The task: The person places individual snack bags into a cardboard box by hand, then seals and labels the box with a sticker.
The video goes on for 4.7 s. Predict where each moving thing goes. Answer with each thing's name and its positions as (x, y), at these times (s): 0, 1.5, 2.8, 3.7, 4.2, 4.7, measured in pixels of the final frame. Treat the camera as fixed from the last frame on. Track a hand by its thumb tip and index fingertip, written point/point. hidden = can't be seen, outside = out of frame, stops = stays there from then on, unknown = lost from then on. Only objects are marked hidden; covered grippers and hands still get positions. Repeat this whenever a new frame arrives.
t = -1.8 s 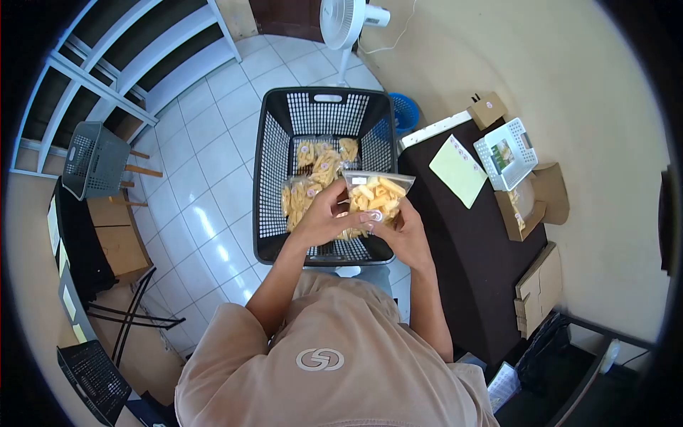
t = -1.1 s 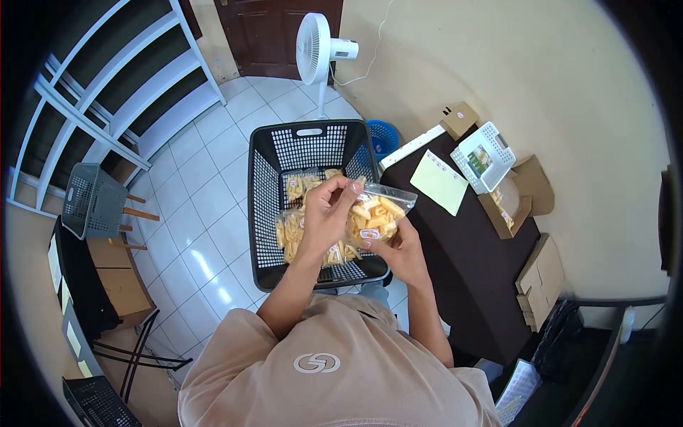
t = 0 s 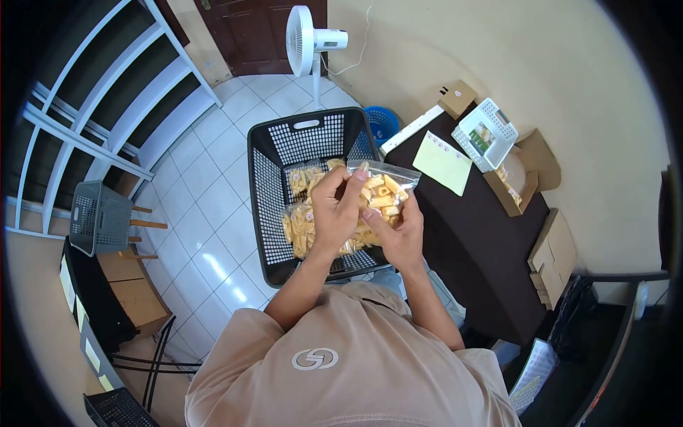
clear bag of yellow snack sticks: (381, 196) (385, 221) (511, 166) stops
left hand: (362, 174)/(355, 194) (391, 182)/(388, 190) (423, 217)/(414, 209) (329, 231)/(324, 228) (336, 228)/(317, 229) (315, 230)/(305, 226)
right hand: (365, 212)/(381, 183) (437, 234)/(444, 243) (519, 167)/(529, 165) (517, 198)/(518, 198) (454, 274)/(453, 274) (455, 293)/(453, 294)

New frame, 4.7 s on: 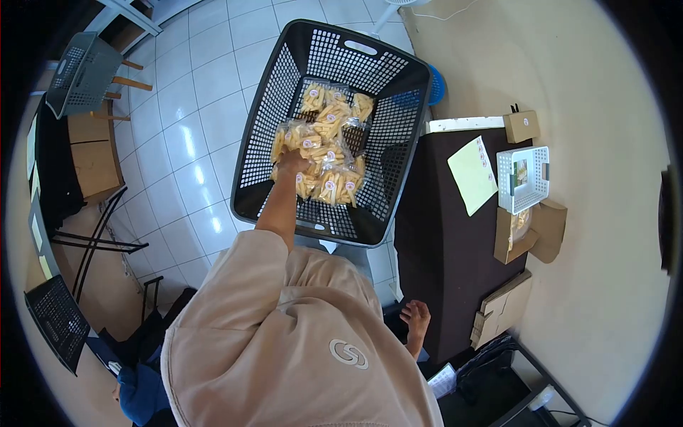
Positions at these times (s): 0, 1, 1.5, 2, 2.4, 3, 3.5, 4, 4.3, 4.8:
clear bag of yellow snack sticks: (290, 171) (467, 170) (482, 211) (467, 227) (389, 238) (396, 230) (437, 189) (542, 258) (528, 244) (518, 228)
left hand: (308, 162)/(299, 152) (408, 188)/(410, 151) (468, 226)/(479, 192) (478, 168)/(471, 176) (431, 207)/(419, 207) (411, 195)/(394, 206) (455, 146)/(450, 146) (501, 238)/(497, 233) (455, 229)/(452, 227) (388, 217)/(387, 212)
right hand: (414, 303)/(411, 303) (477, 175)/(485, 150) (496, 213)/(497, 183) (445, 240)/(473, 197) (416, 237)/(414, 231) (417, 245)/(411, 240) (487, 283)/(485, 285) (545, 262)/(550, 258) (534, 242)/(540, 235) (509, 223)/(515, 223)

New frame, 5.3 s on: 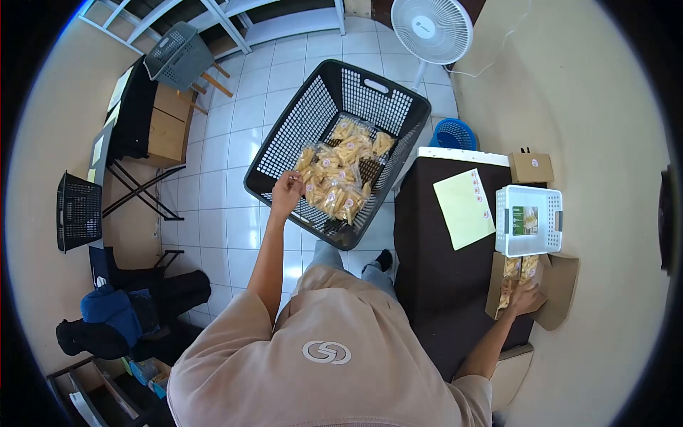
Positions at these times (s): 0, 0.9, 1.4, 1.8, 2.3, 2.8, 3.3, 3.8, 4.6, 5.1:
clear bag of yellow snack sticks: hidden (343, 197) (326, 196) (334, 176) (339, 168) (350, 175) (382, 223) (449, 286) (505, 296) (506, 295)
left hand: (300, 178)/(300, 176) (341, 200)/(332, 179) (324, 183)/(321, 174) (333, 150)/(337, 151) (335, 130)/(341, 137) (352, 138)/(356, 150) (407, 195)/(401, 200) (472, 264)/(463, 268) (506, 269)/(504, 272) (463, 249)/(461, 245)
right hand: (531, 276)/(536, 283) (366, 335)/(362, 335) (392, 278)/(393, 279) (348, 182)/(365, 173) (326, 173)/(348, 162) (343, 175)/(363, 165) (415, 228)/(412, 223) (471, 294)/(466, 295) (504, 302)/(514, 298) (509, 293)/(514, 289)

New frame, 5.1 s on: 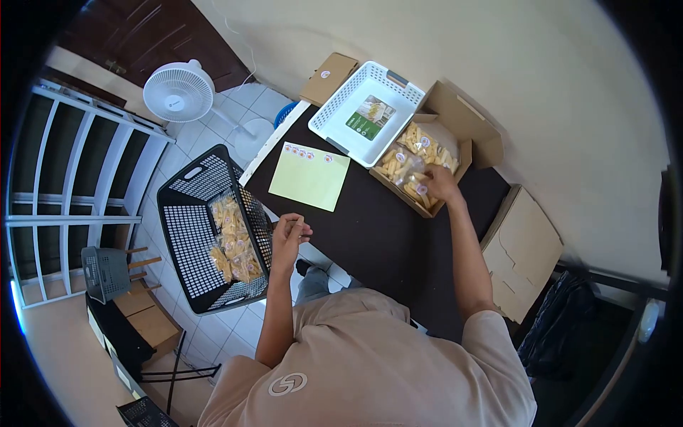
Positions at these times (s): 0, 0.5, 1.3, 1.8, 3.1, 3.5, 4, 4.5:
clear bag of yellow snack sticks: hidden hidden hidden (228, 260) (177, 274) (173, 270) (178, 274) (193, 299)
left hand: (301, 220)/(301, 217) (250, 245)/(252, 244) (222, 267)/(222, 266) (231, 254)/(221, 251) (153, 260)/(158, 258) (150, 258)/(154, 259) (154, 256)/(163, 261) (180, 277)/(184, 280)
right hand: (421, 183)/(423, 173) (396, 191)/(409, 175) (358, 251)/(376, 243) (335, 318)/(341, 317) (170, 267)/(172, 268) (166, 266)/(168, 262) (169, 273)/(171, 267) (184, 286)/(187, 286)

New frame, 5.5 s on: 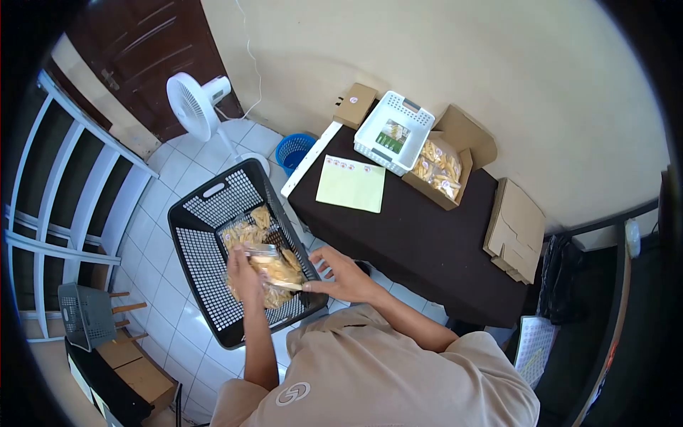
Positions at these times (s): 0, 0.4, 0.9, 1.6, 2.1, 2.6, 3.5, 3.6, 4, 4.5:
clear bag of yellow snack sticks: (274, 270) (418, 192) (426, 166) (427, 163) (425, 168) stops
clear bag of yellow snack sticks: hidden hidden hidden hidden hidden hidden (266, 269) (268, 264) (248, 253) (228, 234)
left hand: (236, 247)/(244, 242) (338, 214)/(337, 213) (348, 216)/(341, 215) (335, 236)/(328, 234) (289, 267)/(284, 265) (234, 304)/(232, 303) (267, 269)/(250, 274) (270, 272)/(255, 275) (247, 269)/(245, 269) (228, 272)/(225, 267)
right hand: (306, 283)/(316, 269) (421, 195)/(428, 186) (428, 165)/(435, 159) (418, 170)/(427, 159) (408, 180)/(421, 163) (406, 184)/(422, 166) (407, 326)/(410, 325) (401, 321)/(403, 322) (354, 282)/(358, 279) (223, 249)/(227, 223)

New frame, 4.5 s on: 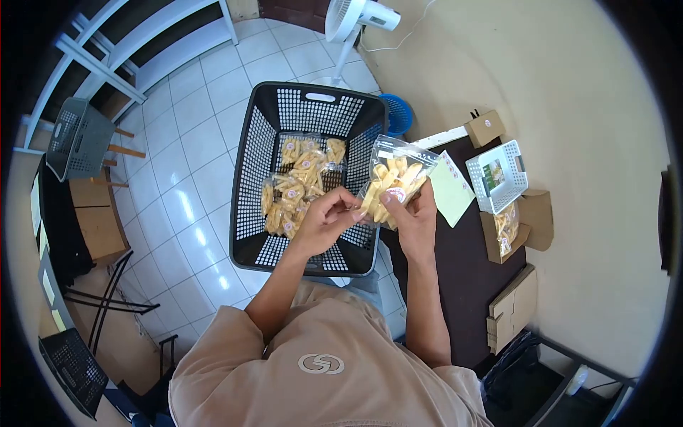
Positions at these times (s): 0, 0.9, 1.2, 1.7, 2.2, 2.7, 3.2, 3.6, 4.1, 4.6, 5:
clear bag of yellow snack sticks: (396, 181) (399, 226) (395, 227) (408, 224) (409, 226) (423, 266) (433, 236) (504, 241) (517, 227) (517, 229) (515, 222)
left hand: (360, 215)/(358, 207) (400, 227)/(400, 196) (393, 223)/(397, 191) (396, 231)/(403, 189) (397, 192)/(398, 193) (438, 238)/(424, 244) (440, 208)/(436, 211) (505, 222)/(503, 221) (477, 223)/(475, 220) (474, 229)/(472, 224) (458, 232)/(456, 225)
right hand: (385, 194)/(402, 169) (396, 244)/(405, 208) (397, 253)/(402, 213) (412, 247)/(416, 213) (405, 250)/(415, 214) (440, 253)/(437, 252) (490, 275)/(489, 276) (508, 247)/(510, 239) (524, 221)/(522, 217) (512, 221)/(518, 215) (507, 221)/(516, 216)

